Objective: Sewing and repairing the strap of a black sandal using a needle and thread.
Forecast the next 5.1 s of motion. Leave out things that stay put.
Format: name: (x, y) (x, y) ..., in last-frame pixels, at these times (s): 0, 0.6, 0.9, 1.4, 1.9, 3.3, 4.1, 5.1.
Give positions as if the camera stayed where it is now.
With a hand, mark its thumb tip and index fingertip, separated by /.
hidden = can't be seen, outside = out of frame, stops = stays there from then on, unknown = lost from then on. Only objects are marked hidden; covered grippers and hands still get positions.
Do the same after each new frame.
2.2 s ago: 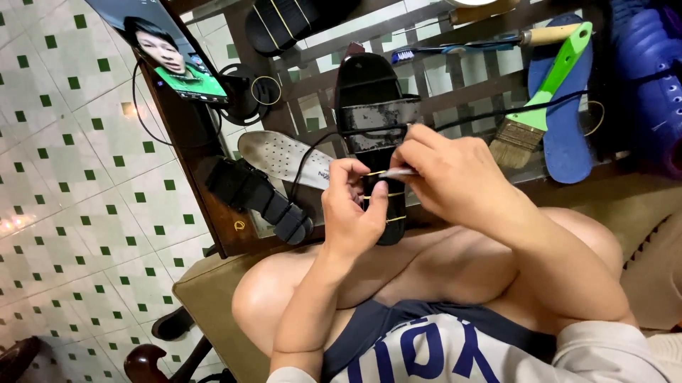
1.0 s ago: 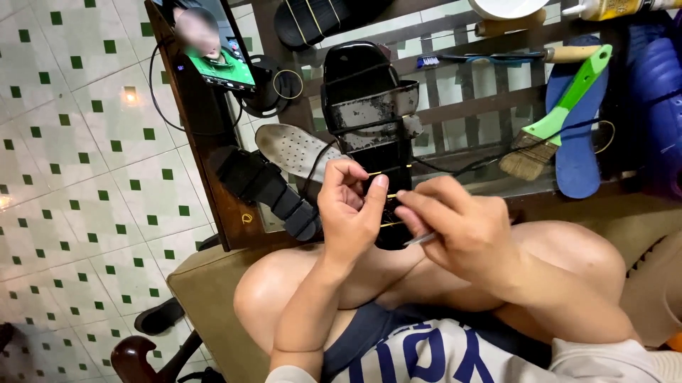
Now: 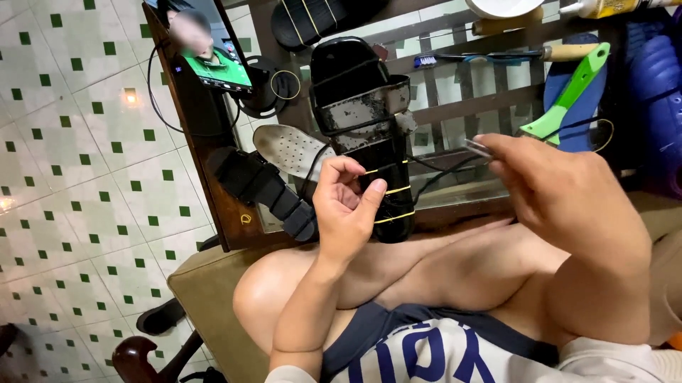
black slide sandal: (365, 133) (375, 137) (377, 139) (378, 137) (381, 141) (385, 142) (393, 150) (404, 154)
metal tweezers: (482, 150) (410, 198) (409, 191) (421, 192) (430, 198) (430, 179) (427, 166) (477, 136)
black shoelace: (428, 179) (416, 161) (400, 166) (402, 171) (398, 180) (410, 175) (408, 170) (414, 153)
left hand: (379, 181)/(361, 173) (384, 185)/(369, 175) (387, 188)/(373, 176) (384, 184)/(369, 178) (388, 181)/(377, 187) (390, 184)/(381, 184) (391, 184)/(391, 175) (402, 186)/(400, 182)
right hand: (497, 168)/(482, 141) (414, 176)/(402, 177) (407, 171)/(404, 169) (409, 178)/(406, 176) (412, 185)/(409, 184) (452, 173)/(454, 175) (449, 157)/(448, 162) (498, 140)/(501, 138)

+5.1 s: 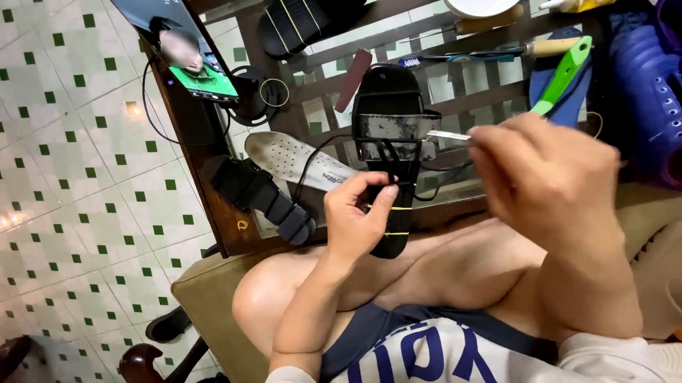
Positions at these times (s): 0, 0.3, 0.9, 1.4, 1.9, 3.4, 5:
metal tweezers: (456, 136) (425, 161) (424, 145) (457, 113) (425, 167) (431, 171) (618, 76)
black shoelace: (399, 154) (392, 155) (393, 155) (410, 146) (400, 149) (400, 141) (418, 158)
right hand: (476, 139)/(479, 137) (443, 158)/(452, 163) (449, 136)/(450, 150) (480, 110)/(488, 129) (441, 169)/(457, 172) (454, 168)/(464, 179) (626, 107)/(624, 99)

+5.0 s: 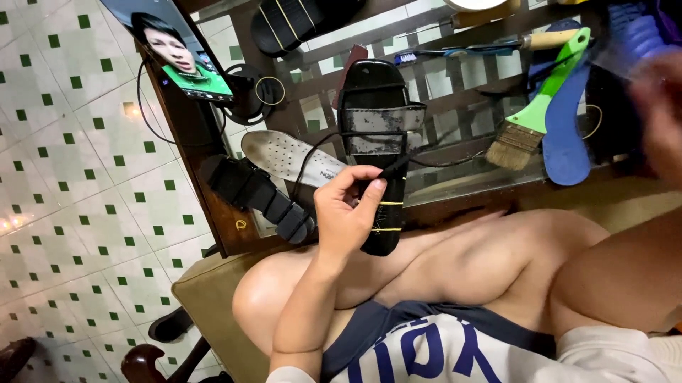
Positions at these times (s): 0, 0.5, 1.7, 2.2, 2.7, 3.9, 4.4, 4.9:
metal tweezers: (618, 66) (529, 133) (385, 178) (383, 219) (406, 201) (422, 196) (424, 204) (427, 180)
black shoelace: (416, 152) (416, 151) (406, 144) (401, 165) (400, 157) (386, 176) (386, 178) (394, 171)
left hand: (380, 180)/(381, 176) (379, 180)/(381, 174) (380, 184)/(370, 168) (372, 183)/(358, 174) (374, 187)/(358, 176) (376, 186)/(358, 183) (376, 182)/(366, 186) (373, 190)/(371, 191)
right hand: (627, 97)/(625, 89) (448, 159)/(451, 138) (394, 186)/(397, 180) (401, 208)/(388, 204) (395, 179)/(389, 173) (395, 181)/(395, 185) (394, 187)/(394, 191) (443, 181)/(437, 179)

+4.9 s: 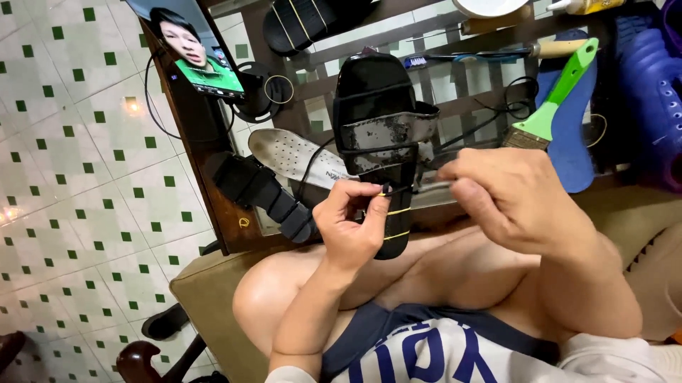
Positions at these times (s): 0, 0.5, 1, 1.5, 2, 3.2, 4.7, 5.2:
black slide sandal: (382, 149) (383, 151) (389, 154) (392, 156) (391, 157) (395, 159) stops
metal tweezers: (437, 184) (412, 182) (406, 180) (405, 176) (420, 178) (422, 181) (420, 167) (466, 143)
black shoelace: (403, 174) (399, 179) (399, 176) (398, 174) (401, 171) (403, 172) (395, 155) (411, 144)
left hand: (381, 192)/(379, 193) (382, 193)/(378, 192) (385, 192)/(381, 191) (391, 193)/(385, 181) (391, 190)/(387, 185) (396, 191)/(389, 188) (397, 192)/(392, 183) (400, 191)/(394, 183)
right hand: (453, 186)/(446, 183) (434, 179)/(433, 176) (443, 165)/(429, 176) (427, 162)/(426, 169) (438, 175)/(447, 175) (438, 179)/(454, 180) (440, 153)/(453, 174) (477, 146)/(487, 152)

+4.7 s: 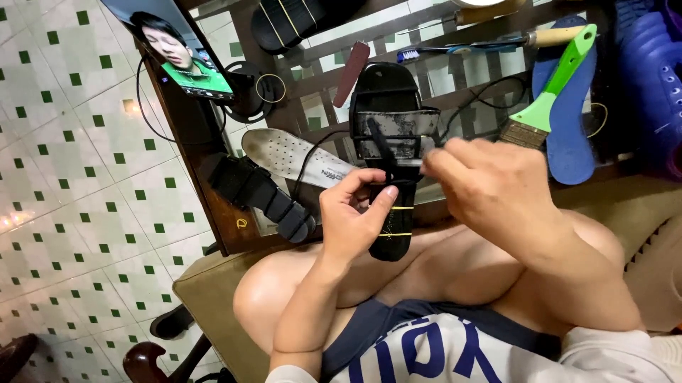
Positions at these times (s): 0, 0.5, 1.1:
metal tweezers: (413, 164) (460, 137) (414, 169)
black shoelace: (388, 152) (404, 141) (395, 144)
right hand: (433, 149)/(446, 170) (470, 141)/(482, 147) (430, 168)/(450, 185)

